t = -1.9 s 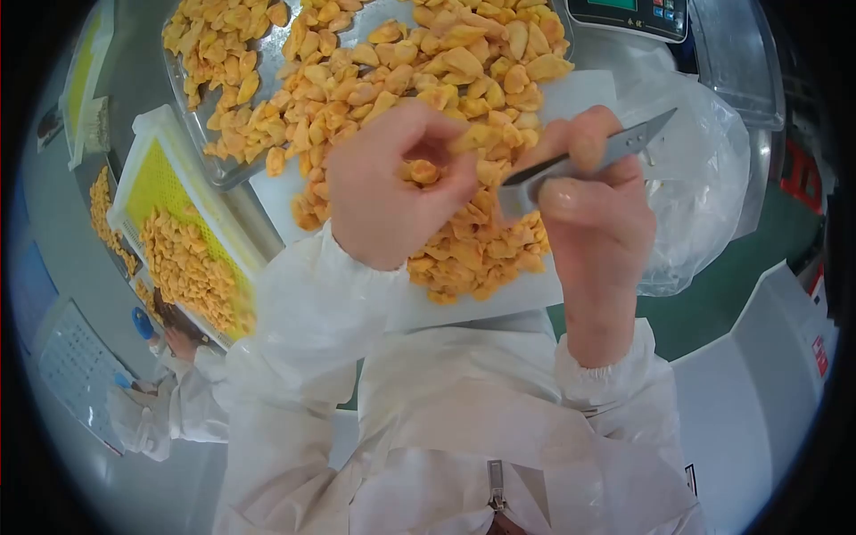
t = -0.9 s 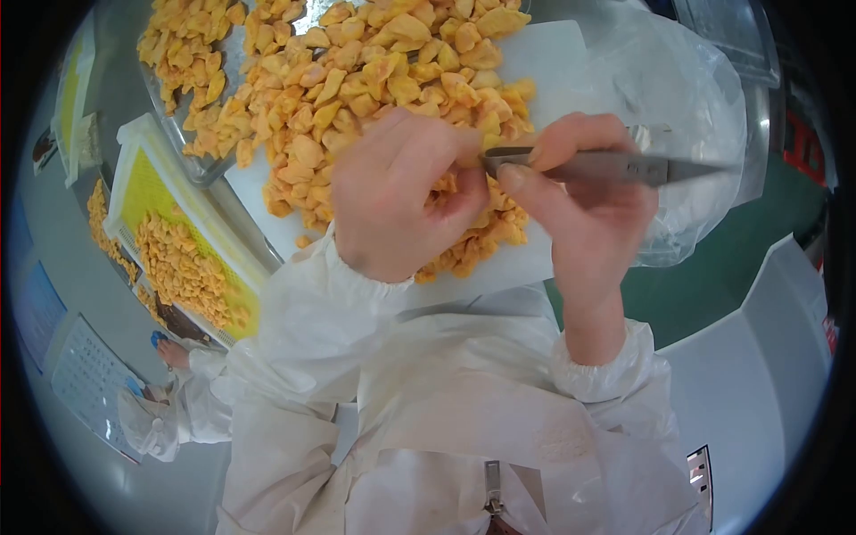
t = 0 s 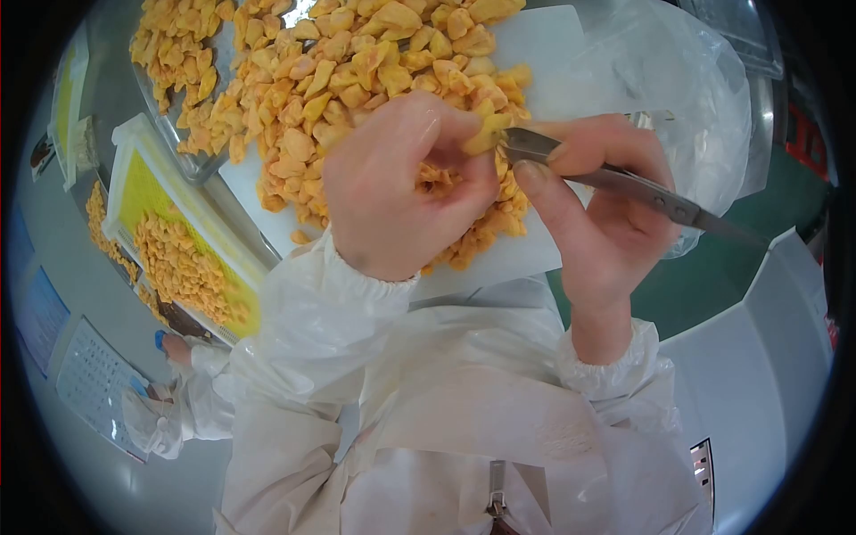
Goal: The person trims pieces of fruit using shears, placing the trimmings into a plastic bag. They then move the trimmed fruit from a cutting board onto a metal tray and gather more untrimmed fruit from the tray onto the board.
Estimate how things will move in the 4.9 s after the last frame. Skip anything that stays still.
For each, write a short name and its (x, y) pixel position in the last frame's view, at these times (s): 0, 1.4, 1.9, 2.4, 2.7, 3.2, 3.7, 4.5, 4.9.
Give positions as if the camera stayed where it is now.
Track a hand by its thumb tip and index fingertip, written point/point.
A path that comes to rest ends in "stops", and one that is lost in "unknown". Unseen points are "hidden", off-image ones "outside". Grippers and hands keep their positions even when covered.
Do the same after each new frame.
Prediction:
metal tweezer shears: (631, 186) (678, 220) (710, 271) (705, 278) (720, 251) (690, 230) (706, 267) (714, 276) (690, 211)
yellow fruit piece: (486, 134) (636, 200) (637, 216) (642, 233) (645, 223) (636, 192) (648, 200) (649, 217) (499, 206)
left hand: (467, 152)/(467, 141) (605, 209)/(644, 203) (604, 213)/(645, 212) (605, 221)/(647, 231) (616, 225)/(647, 222) (633, 202)/(621, 188) (646, 215)/(638, 204) (643, 232)/(637, 221) (475, 222)/(501, 179)
right hand: (521, 179)/(563, 163) (645, 195)/(650, 194) (664, 246)/(687, 243) (668, 243)/(684, 247) (681, 231)/(695, 233) (656, 201)/(668, 200) (667, 232)/(686, 235) (678, 234)/(698, 245) (663, 197)/(681, 193)

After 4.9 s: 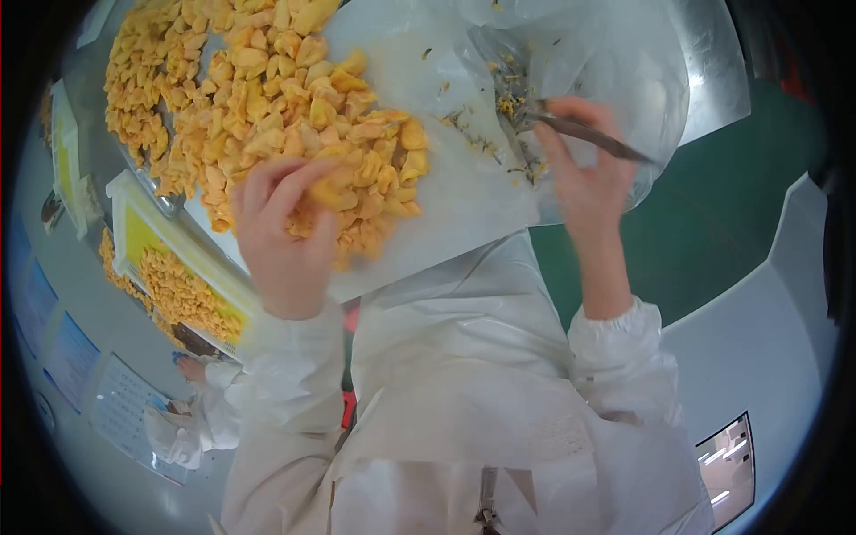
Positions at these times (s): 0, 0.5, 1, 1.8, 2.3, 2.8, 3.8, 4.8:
metal tweezer shears: (597, 138) (664, 194) (620, 95) (297, 103) (171, 147) (246, 171) (220, 165) (353, 171)
yellow fruit piece: hidden hidden hidden (169, 82) (166, 134) (220, 138) (217, 120) (295, 123)
left hand: (317, 211)/(320, 166) (475, 145)/(499, 95) (362, 160)/(359, 88) (172, 89)/(168, 86) (174, 139)/(156, 135) (233, 146)/(204, 138) (205, 129)/(244, 114) (280, 135)/(311, 132)
right hand: (552, 132)/(571, 119) (600, 176)/(641, 159) (593, 86)/(596, 65) (288, 112)/(291, 88) (181, 155)/(155, 133) (237, 160)/(208, 156) (224, 161)/(193, 144) (321, 148)/(289, 135)

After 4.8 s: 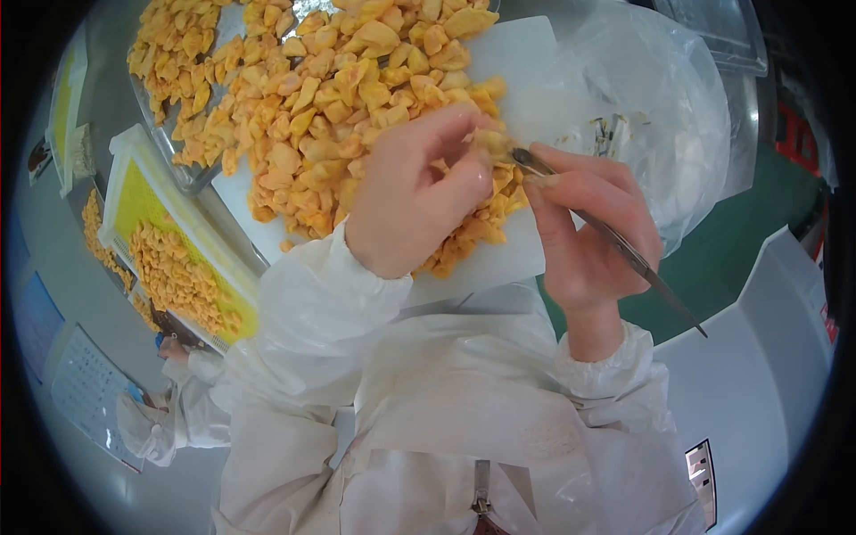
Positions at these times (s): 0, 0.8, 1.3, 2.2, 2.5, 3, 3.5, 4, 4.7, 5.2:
metal tweezer shears: (605, 230) (639, 255) (611, 266) (640, 277) (693, 270) (728, 254) (660, 178) (659, 198) (470, 113) (355, 130)
yellow fruit piece: (491, 143) (515, 152) (530, 172) (572, 201) (593, 209) (589, 176) (585, 143) hidden hidden hidden
yellow fruit piece: hidden hidden hidden hidden hidden hidden hidden hidden (211, 71) (258, 120)
left hand: (481, 152)/(497, 156) (511, 167)/(514, 165) (534, 192)/(526, 180) (572, 215)/(564, 226) (579, 221)/(578, 243) (619, 192)/(608, 172) (580, 152)/(618, 153) (376, 243)/(414, 191) (210, 78)/(205, 72) (263, 140)/(261, 95)
right hand: (535, 185)/(554, 175) (559, 216)/(601, 215) (558, 207)/(583, 211) (597, 229)/(618, 239) (647, 228)/(675, 230) (671, 210)/(700, 202) (652, 170)/(652, 153) (661, 190)/(644, 166) (432, 121)/(432, 95) (305, 153)/(308, 109)

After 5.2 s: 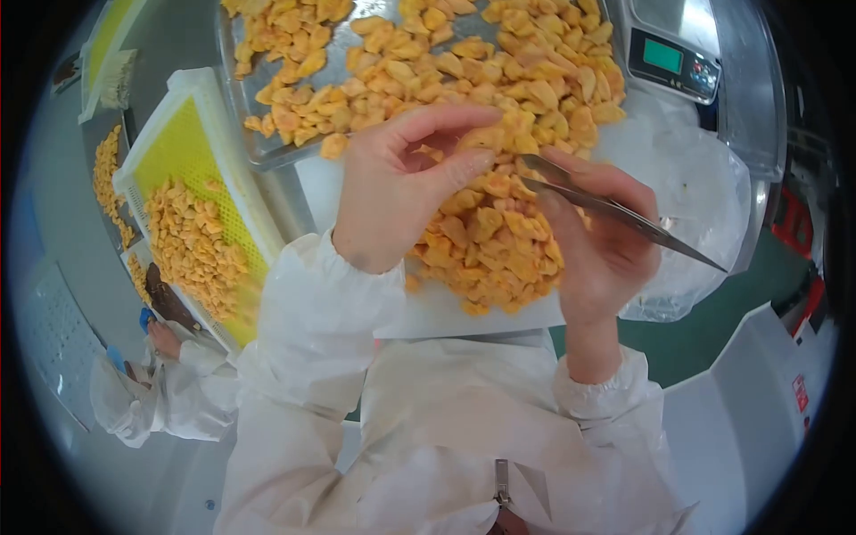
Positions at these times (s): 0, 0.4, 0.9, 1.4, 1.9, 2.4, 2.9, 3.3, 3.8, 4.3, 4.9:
metal tweezer shears: (619, 213) (643, 254) (650, 218) (664, 255) (661, 237) (675, 276) (675, 251) (715, 293) (686, 295) (701, 275) (707, 305)
yellow fruit piece: (481, 140) (546, 181) (571, 204) (571, 197) (593, 217) (601, 224) (622, 235) (620, 220) (642, 240) (634, 245) (665, 251)
left hand: (484, 163)/(490, 118) (544, 198)/(547, 164) (550, 220)/(568, 189) (572, 210)/(573, 183) (571, 227)/(589, 207) (595, 232)/(601, 211) (602, 238)/(619, 222) (618, 230)/(620, 206) (622, 249)/(641, 235) (623, 258)/(638, 230) (659, 263)/(663, 228)
right hand: (546, 200)/(581, 174) (575, 226)/(610, 215) (613, 228)/(635, 200) (610, 238)/(640, 231) (624, 243)/(652, 223) (627, 258)/(653, 256) (658, 263)/(674, 238) (686, 273)/(711, 270) (646, 270)/(674, 273) (691, 282)/(702, 264) (677, 289)/(704, 283)

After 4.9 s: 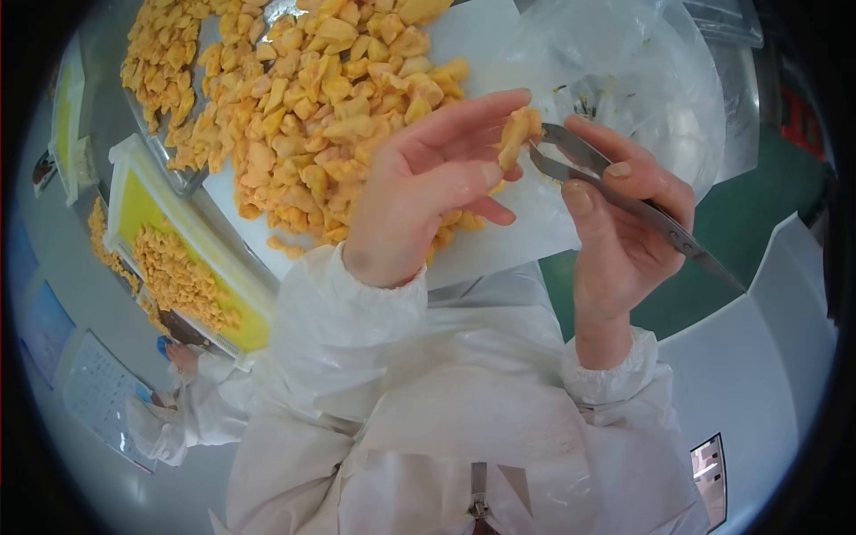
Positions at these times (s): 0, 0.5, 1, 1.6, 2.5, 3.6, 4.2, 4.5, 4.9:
metal tweezer shears: (637, 207) (654, 209) (657, 209) (640, 232) (665, 248) (695, 254) (724, 278) (763, 234) (584, 99)
yellow fruit piece: (518, 135) (521, 133) (544, 136) (537, 165) (557, 157) hidden hidden hidden hidden
clear plastic bag: (629, 100) (629, 100) (629, 100) (629, 100) (629, 100) (629, 100) (648, 109) (642, 113) (646, 103)
left hand: (491, 154)/(516, 103) (515, 131)/(523, 94) (534, 137)/(533, 129) (538, 186)/(535, 165) (540, 165)/(539, 152) (617, 238)/(660, 205) (671, 267)/(682, 246) (616, 200)/(626, 188) (585, 227)/(612, 208)
right hand: (560, 189)/(613, 166) (572, 193)/(624, 178) (575, 177)/(614, 172) (580, 166)/(595, 173) (590, 208)/(623, 203) (680, 225)/(674, 193) (754, 242)/(716, 170) (769, 206)/(744, 152) (570, 111)/(569, 62)

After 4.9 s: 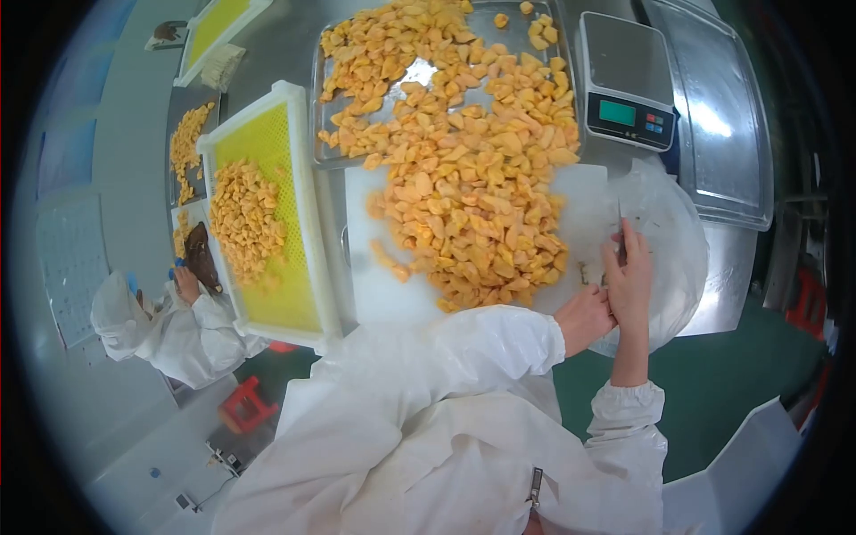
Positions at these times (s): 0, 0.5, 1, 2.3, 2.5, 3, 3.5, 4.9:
metal tweezer shears: (622, 238) (528, 176) hidden hidden hidden hidden hidden hidden
clear plastic bag: (655, 254) (565, 169) hidden hidden hidden hidden hidden hidden
handful of yellow fruit pieces: hidden hidden hidden (364, 67) (365, 67) (356, 63) (328, 93) hidden
left hand: (594, 324)/(615, 318) (337, 131)/(339, 115) (342, 108)/(347, 101) (358, 62)/(357, 53) (360, 66)/(358, 54) (357, 62)/(353, 51) (312, 76)/(338, 65) (328, 116)/(331, 103)
right hand: (612, 246)/(621, 219) (437, 121)/(434, 104) (413, 68)/(411, 61) (388, 60)/(394, 55) (392, 67)/(397, 60) (386, 56)/(389, 53) (359, 80)/(360, 68) (395, 65)/(395, 63)

